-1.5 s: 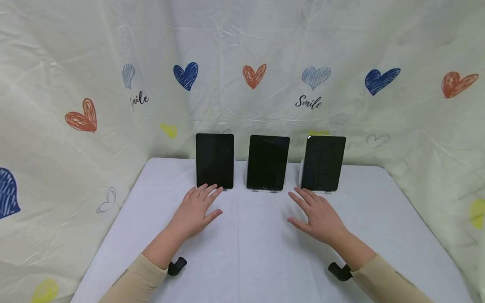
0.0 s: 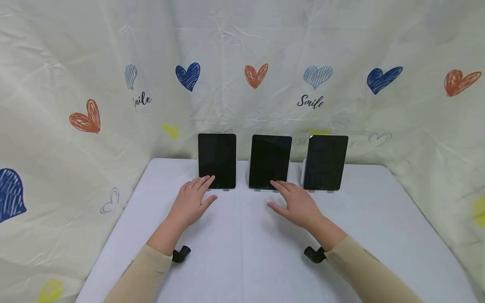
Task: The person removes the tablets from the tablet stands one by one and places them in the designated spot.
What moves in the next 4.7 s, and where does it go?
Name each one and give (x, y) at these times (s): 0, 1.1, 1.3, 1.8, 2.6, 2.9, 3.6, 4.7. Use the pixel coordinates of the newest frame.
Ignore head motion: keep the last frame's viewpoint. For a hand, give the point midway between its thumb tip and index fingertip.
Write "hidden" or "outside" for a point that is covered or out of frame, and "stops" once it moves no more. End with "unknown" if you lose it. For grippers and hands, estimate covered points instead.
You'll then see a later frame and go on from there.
left hand: (220, 187) (215, 176) (213, 173) (209, 169) (206, 162) (207, 160) (208, 159) (203, 162)
right hand: (276, 194) (256, 179) (253, 177) (248, 172) (242, 166) stops

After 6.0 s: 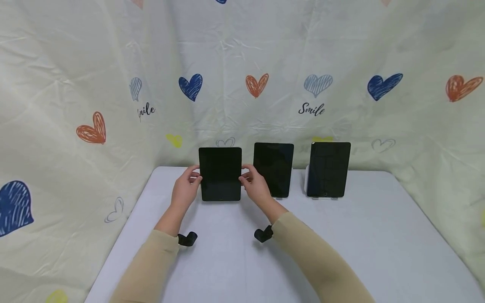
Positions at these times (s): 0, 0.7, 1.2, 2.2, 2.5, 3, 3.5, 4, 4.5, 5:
black tablet: (221, 173) (219, 182) (217, 188) (213, 207) (213, 211) (211, 223) (212, 229) stops
left hand: (207, 172) (204, 179) (201, 185) (196, 201) (196, 205) (196, 216) (197, 224) stops
right hand: (246, 173) (245, 179) (244, 184) (239, 200) (240, 203) (238, 214) (238, 220) (239, 224) stops

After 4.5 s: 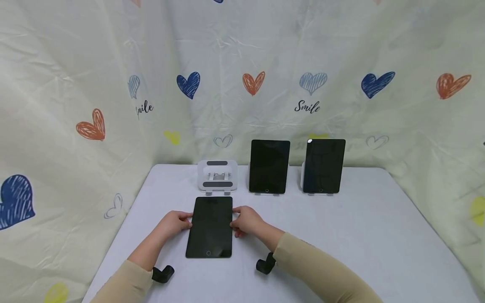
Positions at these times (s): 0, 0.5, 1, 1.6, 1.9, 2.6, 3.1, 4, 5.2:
left hand: (197, 221) (197, 221) (199, 214) (216, 203) (223, 198) (236, 188) (243, 181) (254, 167) (257, 163)
right hand: (238, 219) (238, 219) (238, 219) (250, 212) (258, 207) (275, 191) (288, 179) (295, 164) (293, 164)

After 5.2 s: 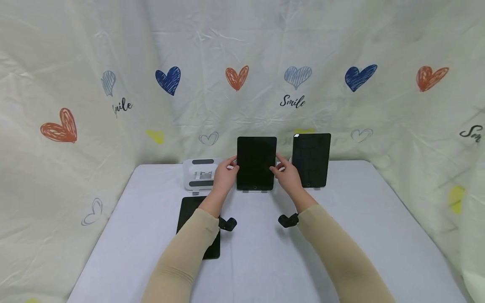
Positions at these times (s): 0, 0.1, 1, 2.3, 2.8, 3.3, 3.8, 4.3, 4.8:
black tablet: (256, 163) (256, 163) (257, 164) (255, 168) (254, 172) (255, 179) (254, 190) (257, 202) (260, 213)
left hand: (244, 160) (243, 161) (244, 161) (242, 164) (241, 169) (241, 176) (240, 185) (243, 198) (245, 209)
right hand: (280, 160) (280, 160) (282, 160) (281, 162) (281, 166) (281, 172) (281, 181) (284, 193) (286, 205)

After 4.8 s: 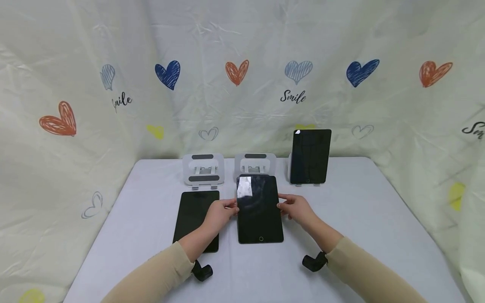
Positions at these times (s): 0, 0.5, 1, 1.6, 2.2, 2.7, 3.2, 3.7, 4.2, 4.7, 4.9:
black tablet: (258, 209) (259, 218) (258, 220) (257, 219) (266, 218) stops
left hand: (245, 205) (245, 215) (245, 217) (245, 217) (246, 204) (254, 194) (268, 187) (281, 174) (293, 164) (299, 154) (300, 153)
right hand: (285, 201) (285, 209) (284, 212) (283, 212) (287, 207) (297, 195) (310, 182) (323, 171) (331, 159) (335, 153) (335, 151)

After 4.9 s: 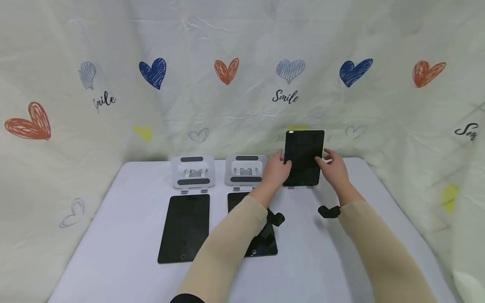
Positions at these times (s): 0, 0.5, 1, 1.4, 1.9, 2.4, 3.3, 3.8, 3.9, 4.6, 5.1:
black tablet: (303, 158) (304, 158) (305, 159) (306, 159) (305, 158) (307, 166) (312, 195) (315, 209) (316, 211) (318, 221) (317, 222)
left hand: (292, 154) (294, 155) (294, 155) (294, 155) (292, 154) (293, 161) (298, 188) (299, 205) (301, 210) (301, 224) (301, 221)
right hand: (328, 153) (327, 153) (331, 154) (331, 153) (332, 151) (334, 159) (338, 184) (340, 197) (340, 199) (341, 211) (341, 214)

